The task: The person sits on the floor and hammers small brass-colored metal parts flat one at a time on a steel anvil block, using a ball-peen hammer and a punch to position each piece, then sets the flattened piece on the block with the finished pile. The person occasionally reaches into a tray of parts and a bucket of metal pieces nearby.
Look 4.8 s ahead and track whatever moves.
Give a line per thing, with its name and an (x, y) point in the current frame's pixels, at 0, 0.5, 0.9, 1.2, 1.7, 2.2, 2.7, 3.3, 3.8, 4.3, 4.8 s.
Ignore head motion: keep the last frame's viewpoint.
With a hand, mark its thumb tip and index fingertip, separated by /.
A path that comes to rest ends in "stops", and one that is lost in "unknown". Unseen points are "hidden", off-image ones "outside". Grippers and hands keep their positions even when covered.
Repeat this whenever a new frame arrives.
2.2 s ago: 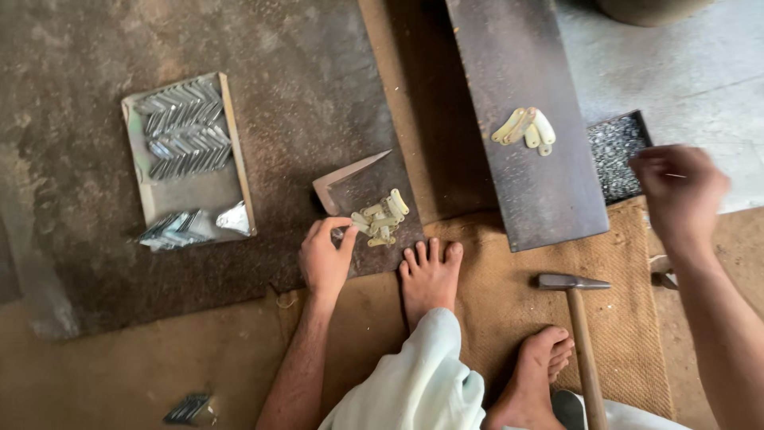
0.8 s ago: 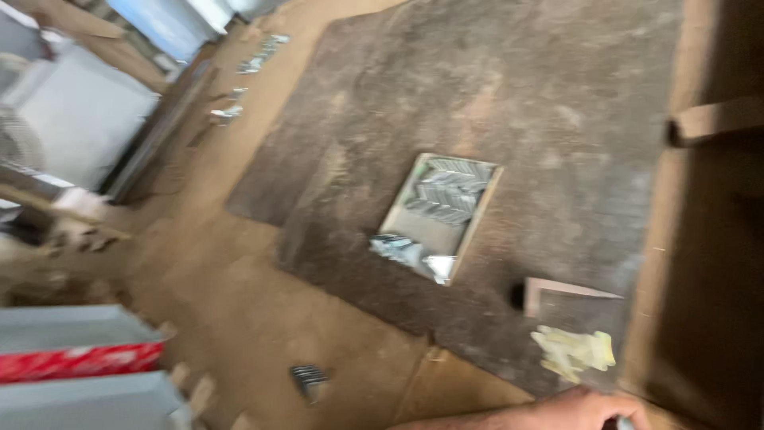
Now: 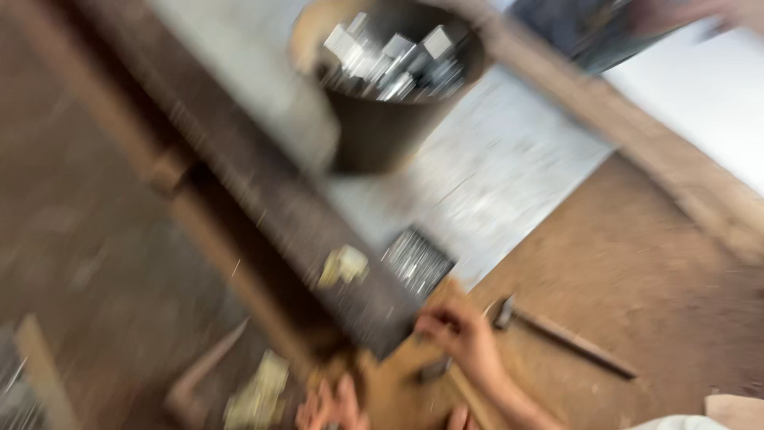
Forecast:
wooden-handled hammer: (461, 387) (461, 387) (461, 387) (461, 387) (466, 408) (415, 340) (414, 330) (454, 336) (445, 351) (431, 345) (457, 355)
short steel punch: (321, 387) (323, 368) (328, 354) (331, 346) (338, 332) (337, 327) (322, 334) (343, 356) (351, 345) (353, 343) (359, 301)
curved brass link plate: hidden (348, 341) (361, 320) (356, 324) (369, 312) (369, 308) (356, 311) (372, 331) (382, 325) (383, 327) (375, 330)
left hand: (359, 393)/(349, 390) (343, 346)/(338, 339) (368, 341)/(353, 319) (360, 336)/(339, 332) (366, 320)/(358, 321) (366, 319)/(354, 317) (351, 317)/(343, 316) (366, 344)/(361, 342) (379, 334)/(368, 334) (381, 333)/(368, 334) (371, 310)/(368, 293)
right hand: (421, 326)/(421, 321) (397, 329)/(393, 314) (396, 328)/(393, 313) (394, 326)/(393, 314) outside (439, 373)/(455, 377) (419, 362)/(435, 366) (471, 378)/(473, 372) (479, 396)/(469, 348) (462, 384)/(453, 335) (496, 408)/(486, 358)

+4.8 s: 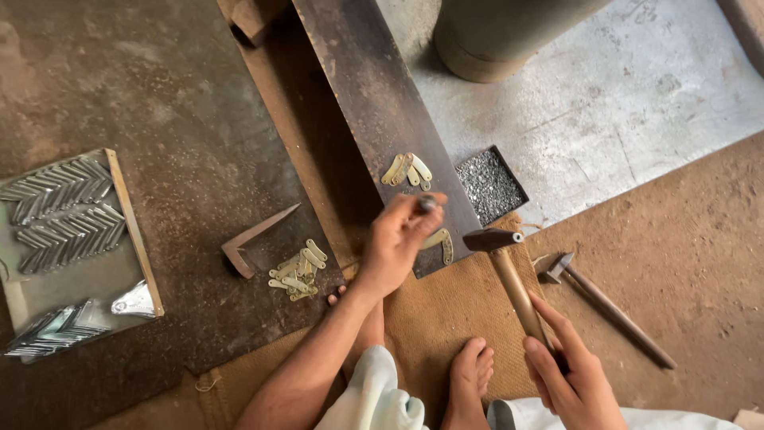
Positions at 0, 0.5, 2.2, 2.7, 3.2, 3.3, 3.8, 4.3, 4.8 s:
wooden-handled hammer: (513, 289) (504, 280) hidden hidden (450, 264) (452, 266) (460, 276) (452, 282) (467, 267)
short steel punch: (424, 207) (432, 230) (384, 236) (385, 233) (379, 235) (376, 239) (377, 240) (375, 239) (383, 237)
curved brass link plate: (432, 240) hidden hidden hidden (416, 233) (415, 235) (417, 235) stops
left hand: (435, 219)/(434, 202) (459, 238)/(451, 216) (428, 212)/(414, 199) (428, 214)/(416, 199) (411, 235)/(401, 215) (411, 237)/(402, 215) (407, 237)/(397, 226) (409, 239)/(394, 226) (411, 236)/(400, 221)
right hand: (529, 348)/(533, 301) (504, 324)/(513, 330) unknown

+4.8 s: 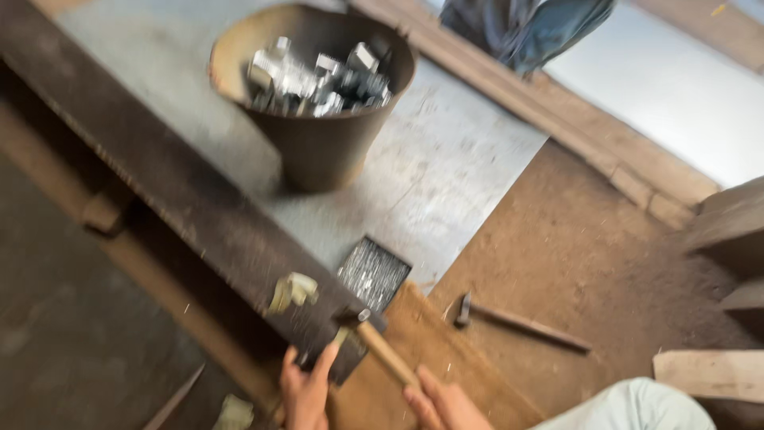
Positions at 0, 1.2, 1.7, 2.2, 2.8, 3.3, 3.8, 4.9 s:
wooden-handled hammer: (384, 352) (446, 398) (437, 404) stops
short steel punch: (303, 360) (265, 346) (258, 310) outside outside outside outside (290, 415)
curved brass link plate: hidden (305, 306) (290, 287) hidden hidden hidden hidden hidden
curved brass link plate: (340, 338) (289, 308) (272, 288) hidden hidden hidden hidden hidden
curved brass link plate: hidden hidden hidden hidden hidden hidden (338, 425) (341, 349)
curved brass link plate: hidden hidden hidden hidden hidden outside outside (304, 394)
left hand: (328, 346)/(315, 335) (285, 327)/(287, 334) (279, 294)/(256, 297) outside outside outside outside/(319, 425) (316, 402)/(298, 404)
right hand: (409, 389)/(414, 391) (466, 429)/outside (365, 291)/(354, 276) (391, 267)/(387, 264) (335, 342)/(339, 331) (354, 426)/(350, 408) (361, 419)/(349, 395) (344, 347)/(338, 331)

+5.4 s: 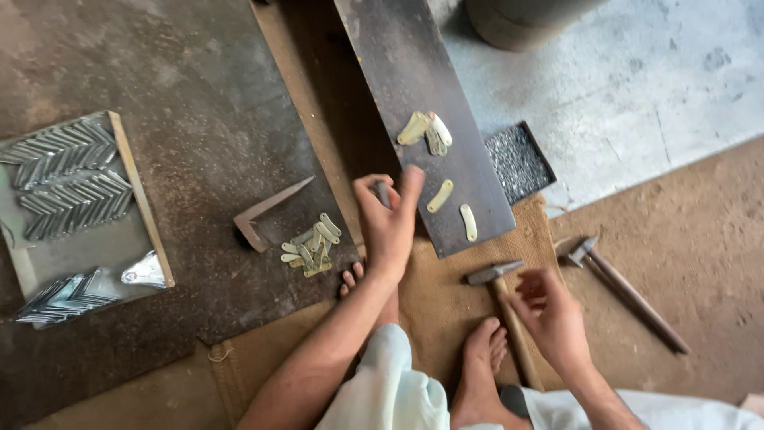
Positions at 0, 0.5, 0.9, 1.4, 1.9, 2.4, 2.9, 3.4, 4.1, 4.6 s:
wooden-handled hammer: (511, 319) (562, 332) (525, 266) (500, 229) (494, 233) (506, 225) (535, 256) (509, 245) (519, 257) (570, 286)
short steel punch: (382, 192) (466, 197) (458, 205) (403, 194) (406, 196) (407, 196) (422, 224) (416, 217) (407, 207) (469, 200)
curved brass link plate: (441, 196) (441, 194) (441, 193) (441, 192) (442, 194) (444, 191) (456, 213) stops
left hand: (420, 178)/(395, 181) (477, 209)/(483, 187) (474, 215)/(473, 196) (433, 199)/(413, 196) (435, 198)/(412, 195) (437, 197)/(413, 194) (443, 222)/(435, 219) (444, 217)/(433, 215) (437, 199)/(417, 193) (475, 208)/(479, 187)
right hand: (504, 298)/(522, 280) (562, 379)/(574, 365) (528, 315)/(548, 316) (502, 285)/(530, 290) (500, 278)/(522, 287) (504, 269)/(523, 280) (546, 311)/(553, 270) (521, 302)/(529, 255) (531, 311)/(538, 278) (556, 336)/(556, 341)

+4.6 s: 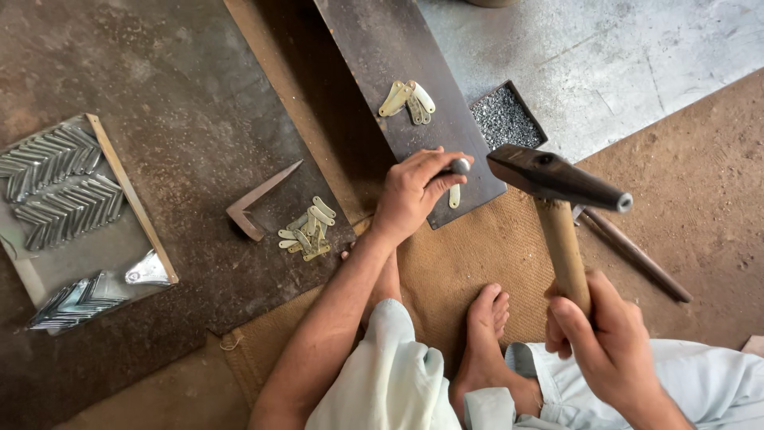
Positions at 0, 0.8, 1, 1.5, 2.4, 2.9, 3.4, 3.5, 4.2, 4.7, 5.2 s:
wooden-handled hammer: (562, 242) (532, 224) (517, 232) (533, 231) (498, 215) (502, 225) (502, 220) (521, 223) (515, 289) (505, 292) (505, 292)
short steel punch: (457, 167) (405, 193) (408, 189) (411, 188) (409, 188) (408, 189) (407, 187) (408, 189) (361, 147) (378, 114) (337, 66)
curved brass link plate: (455, 195) (457, 189) (458, 195) (459, 189) (458, 197) (459, 200) (458, 196) (457, 190) (409, 128) (412, 103) hidden
curved brass link plate: (443, 182) (445, 182) (444, 183) (447, 180) (445, 187) (445, 184) (445, 182) (445, 182) (391, 125) (393, 97) hidden
bunch of riveted brass links: (408, 100) (408, 100) (408, 100) (408, 100) (408, 100) (408, 100) (408, 100) (408, 100) (408, 100) (408, 100) (385, 46)
left hand: (464, 175)/(466, 153) (436, 188)/(420, 189) (436, 187)/(420, 186) (438, 185)/(417, 186) (437, 186)/(423, 177) (439, 187)/(422, 177) (439, 188)/(423, 179) (438, 188)/(424, 173) (385, 138)/(382, 147) (392, 114)/(374, 106) (371, 61)/(367, 69)
right hand: (553, 292)/(553, 298) (519, 263)/(525, 280) (527, 266)/(545, 267) (530, 263)/(536, 274) (533, 261)/(541, 278) (523, 266)/(535, 287) (527, 270)/(524, 302) (532, 269)/(525, 294) (534, 327)/(555, 353) (508, 173)/(514, 173) (525, 159)/(526, 160)

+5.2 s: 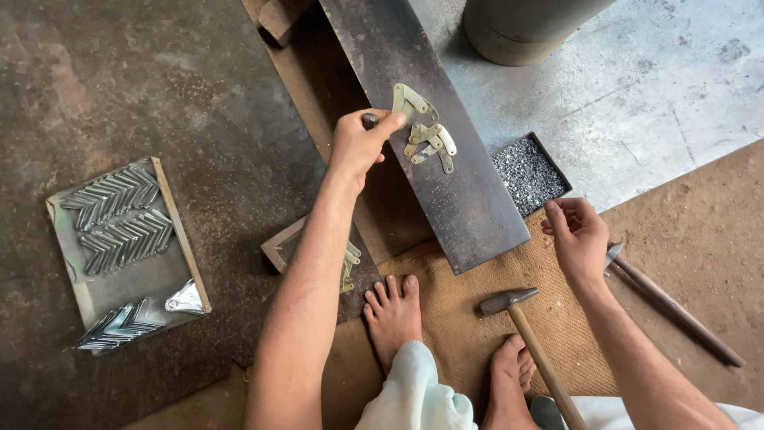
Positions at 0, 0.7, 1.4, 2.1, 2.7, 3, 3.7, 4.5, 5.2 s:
short steel punch: (370, 121) (396, 125) (300, 268) (326, 254) (381, 294) (403, 287) (398, 251) (418, 219) (439, 181)
curved brass link plate: hidden hidden hidden hidden (427, 292) (467, 283) (477, 236) (480, 233) (479, 230)
curved brass link plate: hidden hidden hidden hidden (414, 294) (436, 290) (429, 249) (452, 208) (445, 218)
left hand: (401, 117)/(397, 123) (412, 122)/(397, 119) (318, 259)/(309, 251) (347, 252)/(337, 255) (412, 292)/(404, 291) (436, 289)/(423, 289) (439, 249)/(425, 247) (458, 214)/(430, 219) (443, 193)/(443, 169)
right hand: (550, 206)/(551, 207) (535, 203)/(541, 191) (531, 182)/(528, 181) (470, 249)/(471, 229) (435, 310)/(431, 283) (473, 294)/(466, 280) (481, 239)/(481, 221) (484, 234)/(486, 222) (486, 230)/(490, 218)

